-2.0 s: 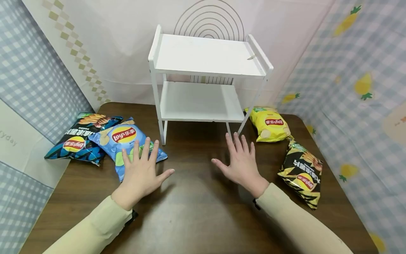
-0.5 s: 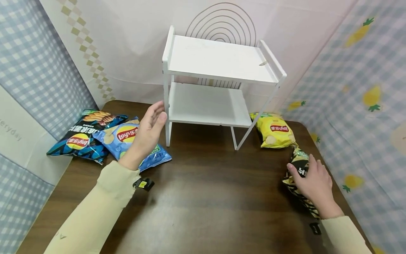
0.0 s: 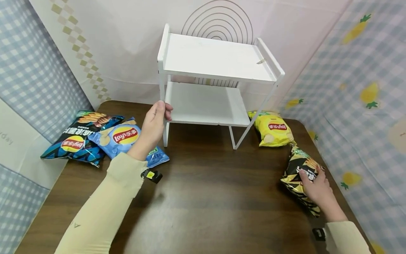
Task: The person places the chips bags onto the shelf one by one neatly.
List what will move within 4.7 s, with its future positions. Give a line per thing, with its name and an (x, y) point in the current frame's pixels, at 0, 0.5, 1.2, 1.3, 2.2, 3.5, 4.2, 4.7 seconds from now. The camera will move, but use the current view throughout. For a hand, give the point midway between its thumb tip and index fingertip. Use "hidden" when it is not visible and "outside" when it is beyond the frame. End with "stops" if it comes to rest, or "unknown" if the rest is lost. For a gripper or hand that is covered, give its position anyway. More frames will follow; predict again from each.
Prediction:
black and yellow chips bag: (303, 176) (303, 177) (304, 179) (304, 178) (285, 162) (230, 124) (217, 101) (214, 100)

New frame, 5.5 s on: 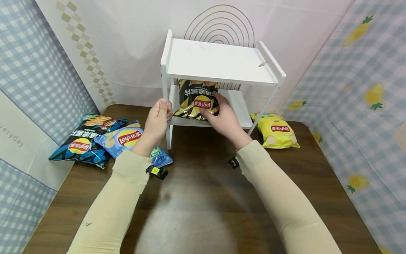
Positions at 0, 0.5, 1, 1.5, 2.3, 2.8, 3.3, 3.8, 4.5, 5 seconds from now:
left hand: (170, 106) (170, 105) (170, 106) (171, 101) (168, 85) stops
right hand: (209, 100) (209, 100) (210, 100) (211, 101) (205, 102) (223, 119) (278, 128) (289, 121) (280, 124) (272, 130)

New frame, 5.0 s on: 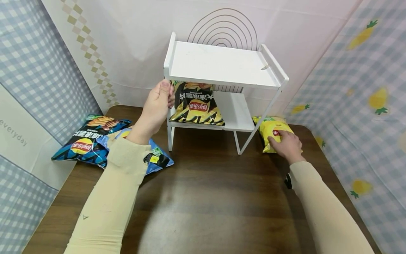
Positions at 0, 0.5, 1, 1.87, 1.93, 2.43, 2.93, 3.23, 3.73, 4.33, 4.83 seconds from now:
yellow chips bag: (274, 133) (273, 135) (272, 140) (274, 142) (274, 142) (273, 144) (278, 150) (295, 148) (303, 152) (249, 132) (245, 119)
right hand: (274, 134) (275, 137) (279, 142) (289, 142) (287, 144) (280, 145) (291, 147) (308, 148) (317, 152) (262, 134) (255, 121)

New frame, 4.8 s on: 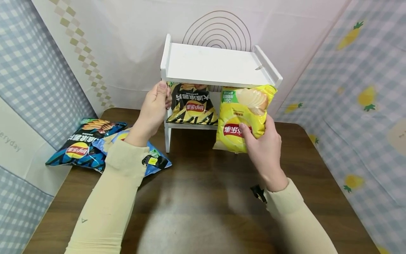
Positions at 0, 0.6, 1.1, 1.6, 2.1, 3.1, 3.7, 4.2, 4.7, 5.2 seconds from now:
yellow chips bag: (243, 119) (235, 117) (228, 111) (223, 108) (228, 108) (224, 99) (226, 101) (228, 102) stops
light blue lime chips bag: (153, 155) (153, 155) (153, 155) (153, 155) (153, 155) (153, 155) (153, 155) (153, 155) (153, 155) (141, 155)
left hand: (168, 90) (168, 90) (168, 90) (168, 90) (168, 90) (168, 90) (168, 90) (170, 89) (144, 111) (125, 143)
right hand: (251, 120) (241, 120) (248, 98) (234, 101) (224, 125) (235, 110) (227, 113) (230, 120) (272, 107) (279, 89)

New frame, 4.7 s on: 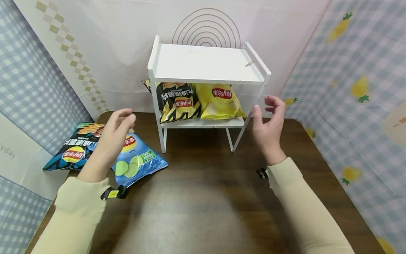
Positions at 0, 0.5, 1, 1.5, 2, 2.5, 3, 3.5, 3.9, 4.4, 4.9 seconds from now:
light blue lime chips bag: (134, 156) (131, 156) (133, 154) (140, 154) (143, 153) (146, 156) (149, 170) (146, 180) (147, 183) (169, 168) (198, 126)
left hand: (135, 112) (118, 145) (119, 152) (129, 156) (135, 139) (143, 143) (136, 161) (137, 174) (141, 180) (159, 169) (183, 132)
right hand: (261, 103) (268, 85) (263, 93) stops

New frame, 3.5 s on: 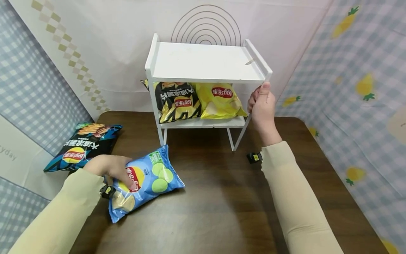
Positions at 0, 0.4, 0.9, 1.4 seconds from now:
light blue lime chips bag: (145, 181) (145, 185) (166, 170) (194, 127)
left hand: (137, 174) (140, 181) (158, 170) (181, 133)

